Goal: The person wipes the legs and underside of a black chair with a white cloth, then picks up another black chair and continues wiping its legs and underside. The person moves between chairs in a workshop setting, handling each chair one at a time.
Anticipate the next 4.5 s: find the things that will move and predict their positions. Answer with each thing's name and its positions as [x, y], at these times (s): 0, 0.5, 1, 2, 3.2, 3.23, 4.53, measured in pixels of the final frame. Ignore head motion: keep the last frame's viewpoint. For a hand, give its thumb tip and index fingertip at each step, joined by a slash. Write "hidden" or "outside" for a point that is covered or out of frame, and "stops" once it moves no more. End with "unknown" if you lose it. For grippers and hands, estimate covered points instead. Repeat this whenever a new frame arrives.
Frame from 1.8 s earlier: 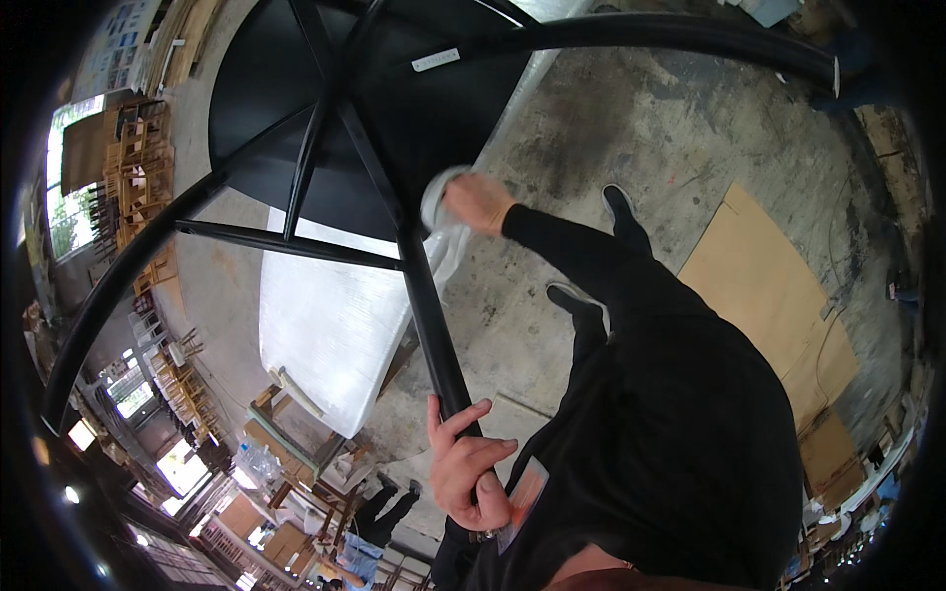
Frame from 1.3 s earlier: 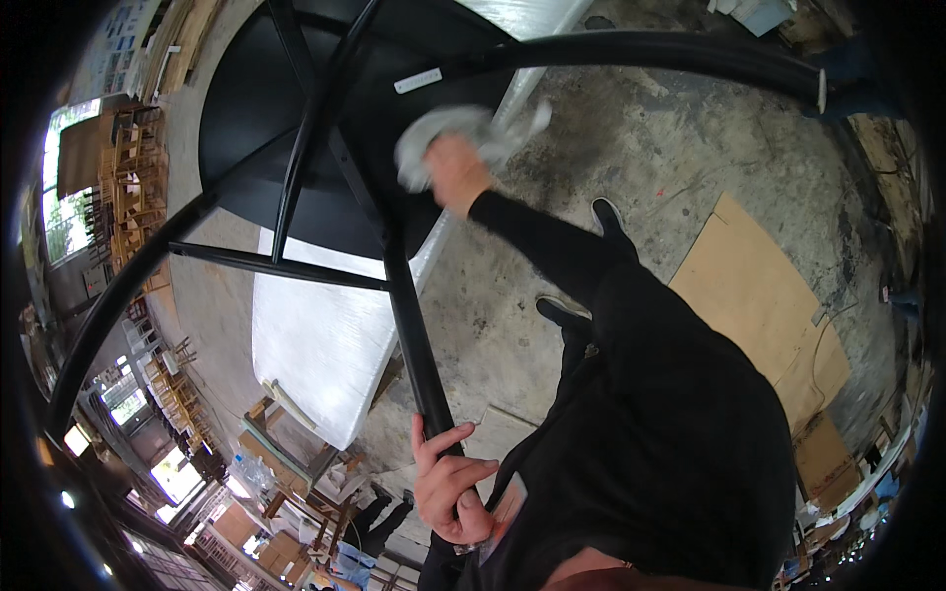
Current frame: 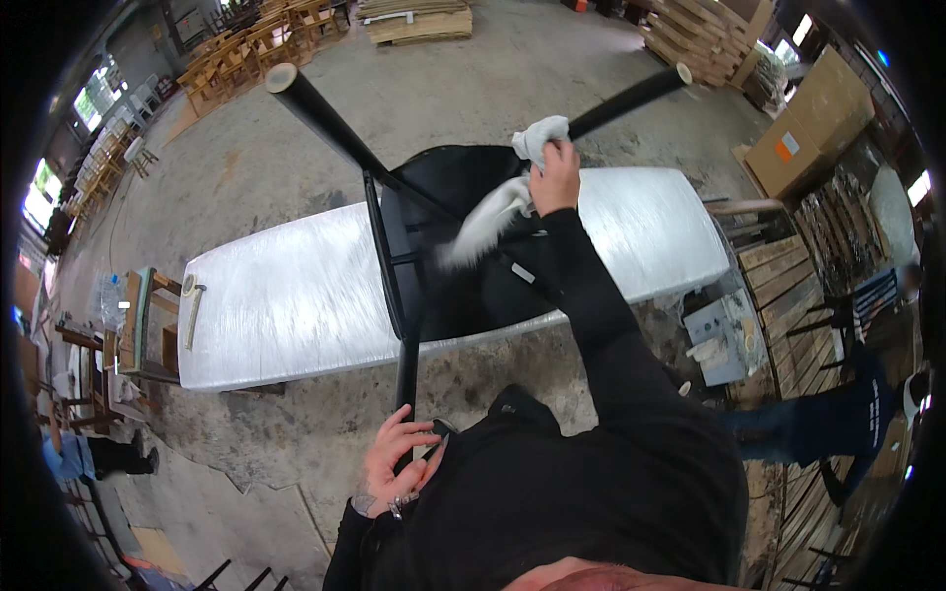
black wooden chair: [466, 244] [459, 232] [462, 230] [430, 241] [424, 250] [425, 247] [436, 233]
white cloth: [514, 185] [515, 165] [490, 200] [395, 208] [403, 213] [407, 214] [452, 253]
left hand: [425, 468]/[434, 442] [426, 452]/[415, 417] [416, 439]/[396, 428] [414, 438]/[395, 412] [409, 446]/[396, 411] [407, 446]/[395, 411] [402, 439]/[394, 405]
right hand: [535, 164]/[543, 147] [526, 170]/[530, 164] [504, 189]/[511, 184] [392, 197]/[397, 162] [395, 190]/[402, 166] [404, 197]/[411, 173] [450, 280]/[443, 263]

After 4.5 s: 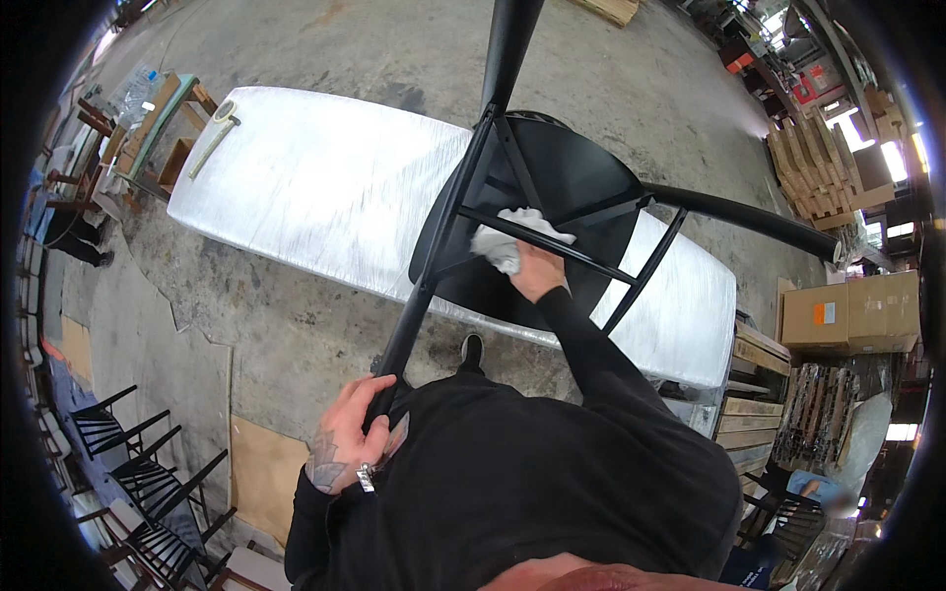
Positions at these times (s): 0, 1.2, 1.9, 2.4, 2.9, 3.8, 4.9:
black wooden chair: [529, 229] [537, 228] [524, 222] [492, 212] [496, 218] [487, 225] [508, 213]
white cloth: [514, 236] [567, 283] [645, 217] [640, 250] [601, 389] [601, 423] [776, 180]
left hand: [379, 420]/[388, 381] [370, 418]/[390, 379] [386, 372]/[380, 306] [395, 320]/[385, 311] [403, 325]/[391, 311] [390, 325]/[387, 301] [419, 316]/[408, 308]
right hand: [497, 261]/[500, 240] [559, 297]/[571, 282] [631, 232]/[636, 229] [632, 249]/[635, 248] [607, 415]/[595, 411] [599, 422]/[588, 410] [766, 174]/[796, 186]

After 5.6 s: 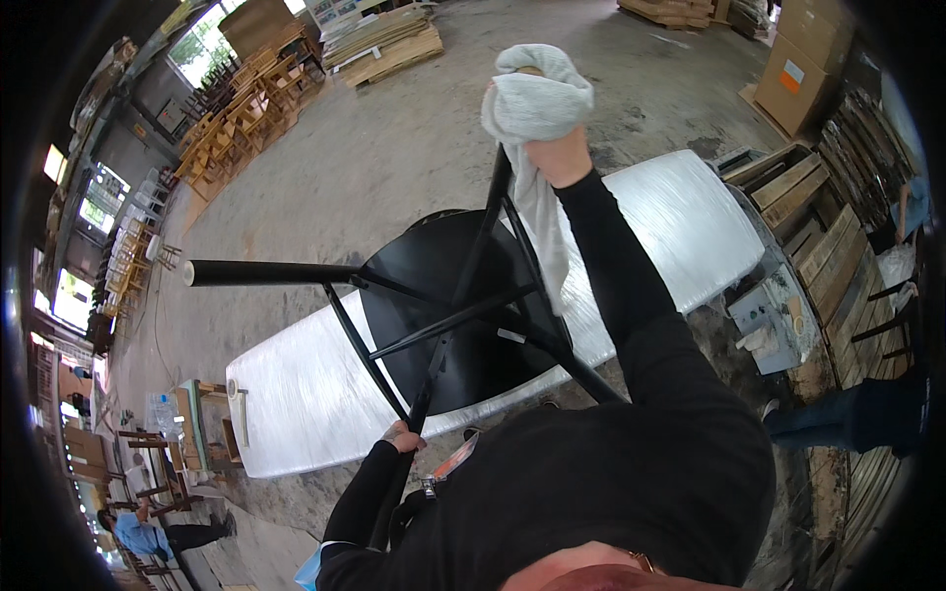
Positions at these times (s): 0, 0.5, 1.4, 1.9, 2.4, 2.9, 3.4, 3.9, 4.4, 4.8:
black wooden chair: [451, 313] [452, 322] [457, 334] [459, 332] [472, 334] [472, 334] [472, 334] [472, 334] [470, 329] [489, 314]
white cloth: [535, 106] [599, 151] [539, 225] [591, 248] [558, 290] [558, 212] [582, 209] [519, 276] [496, 203] [503, 214]
left hand: [426, 445]/[417, 444] [435, 462]/[411, 446] [451, 458]/[425, 444] [456, 442]/[436, 427] [479, 304]/[481, 295] [506, 187]/[521, 152] [433, 228]/[495, 180] [531, 305]/[520, 272] [502, 190]/[494, 188] [523, 223]/[513, 221]
right hand: [505, 114]/[503, 90] [552, 166]/[541, 132] [505, 213]/[513, 185] [600, 198]/[575, 212] [648, 217]/[638, 204] [519, 202]/[543, 168] [581, 213]/[550, 165] [498, 329]/[517, 258] [540, 295]/[551, 279] [547, 302]/[552, 294]

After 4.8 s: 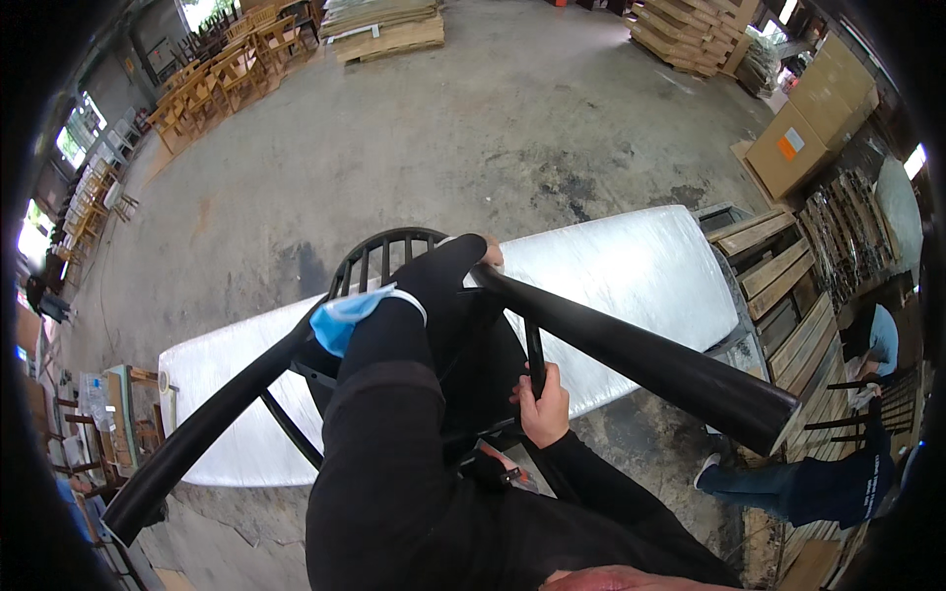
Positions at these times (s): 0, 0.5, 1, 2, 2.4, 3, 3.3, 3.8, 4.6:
black wooden chair: [451, 369] [430, 383] [417, 391] [408, 409] [407, 414] [404, 408] [412, 412] [346, 511] [333, 460]
white cloth: [488, 265] [497, 286] [495, 294] [338, 350] [222, 434] [214, 439] [164, 467] [196, 459] [332, 388]
left hand: [503, 268]/[491, 261] [528, 273]/[514, 270] [497, 302]/[498, 277] [292, 446]/[257, 425] [267, 377]/[235, 338] [271, 364]/[257, 336] [234, 379]/[226, 358] unknown
right hand: [523, 378]/[530, 369] [521, 379]/[527, 370] [522, 369]/[528, 362] [342, 356]/[324, 329] [231, 449]/[200, 399] [178, 445]/[156, 394] [183, 472]/[143, 431] [208, 458]/[176, 418] [299, 349]/[300, 336]

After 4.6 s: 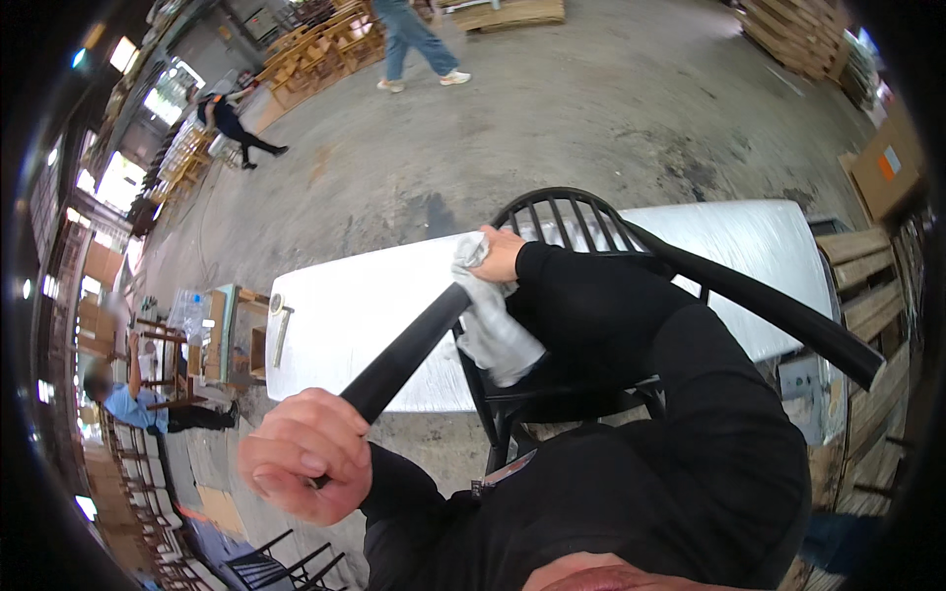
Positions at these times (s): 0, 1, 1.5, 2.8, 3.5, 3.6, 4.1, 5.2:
black wooden chair: [569, 332] [539, 372] [550, 405] [518, 394] [525, 406] [534, 406] [534, 402] [555, 395]
white cloth: [488, 313] [405, 325] [483, 332] [460, 396] [527, 354] [497, 370] [502, 334] [558, 368]
left hand: [253, 475]/[306, 461] [201, 226]/[246, 248] [222, 248]/[266, 269] [229, 217]/[279, 246] [217, 225]/[263, 257] [215, 229]/[258, 253] [216, 233]/[254, 243] [218, 225]/[249, 232]
right hand: [465, 271]/[462, 261] [366, 274]/[355, 235] [522, 315]/[513, 287] [468, 393]/[457, 383] [521, 381]/[522, 359] [497, 391]/[495, 371] [507, 345]/[498, 327] [577, 377]/[587, 358]

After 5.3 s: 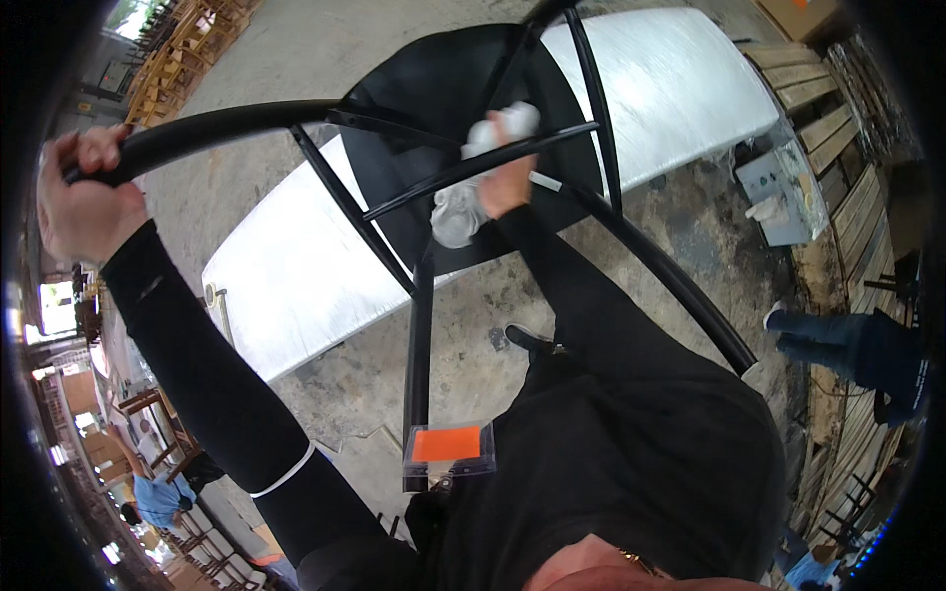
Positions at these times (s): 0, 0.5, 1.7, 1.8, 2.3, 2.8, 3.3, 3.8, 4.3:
black wooden chair: [466, 151] [487, 159] [561, 157] [551, 155] [648, 124] [798, 84] [808, 61] [799, 56] [799, 57]
white cloth: [473, 174] [558, 326] [611, 257] [617, 255] [679, 256] [791, 196] [802, 163] [813, 128] [820, 124]
right hand: [485, 171]/[491, 125] [575, 323]/[575, 319] [602, 237]/[598, 245] [598, 239]/[595, 246] [688, 239]/[678, 241] [794, 182]/[789, 189] [806, 154]/[798, 157] [812, 122]/[811, 126] [818, 119]/[818, 123]

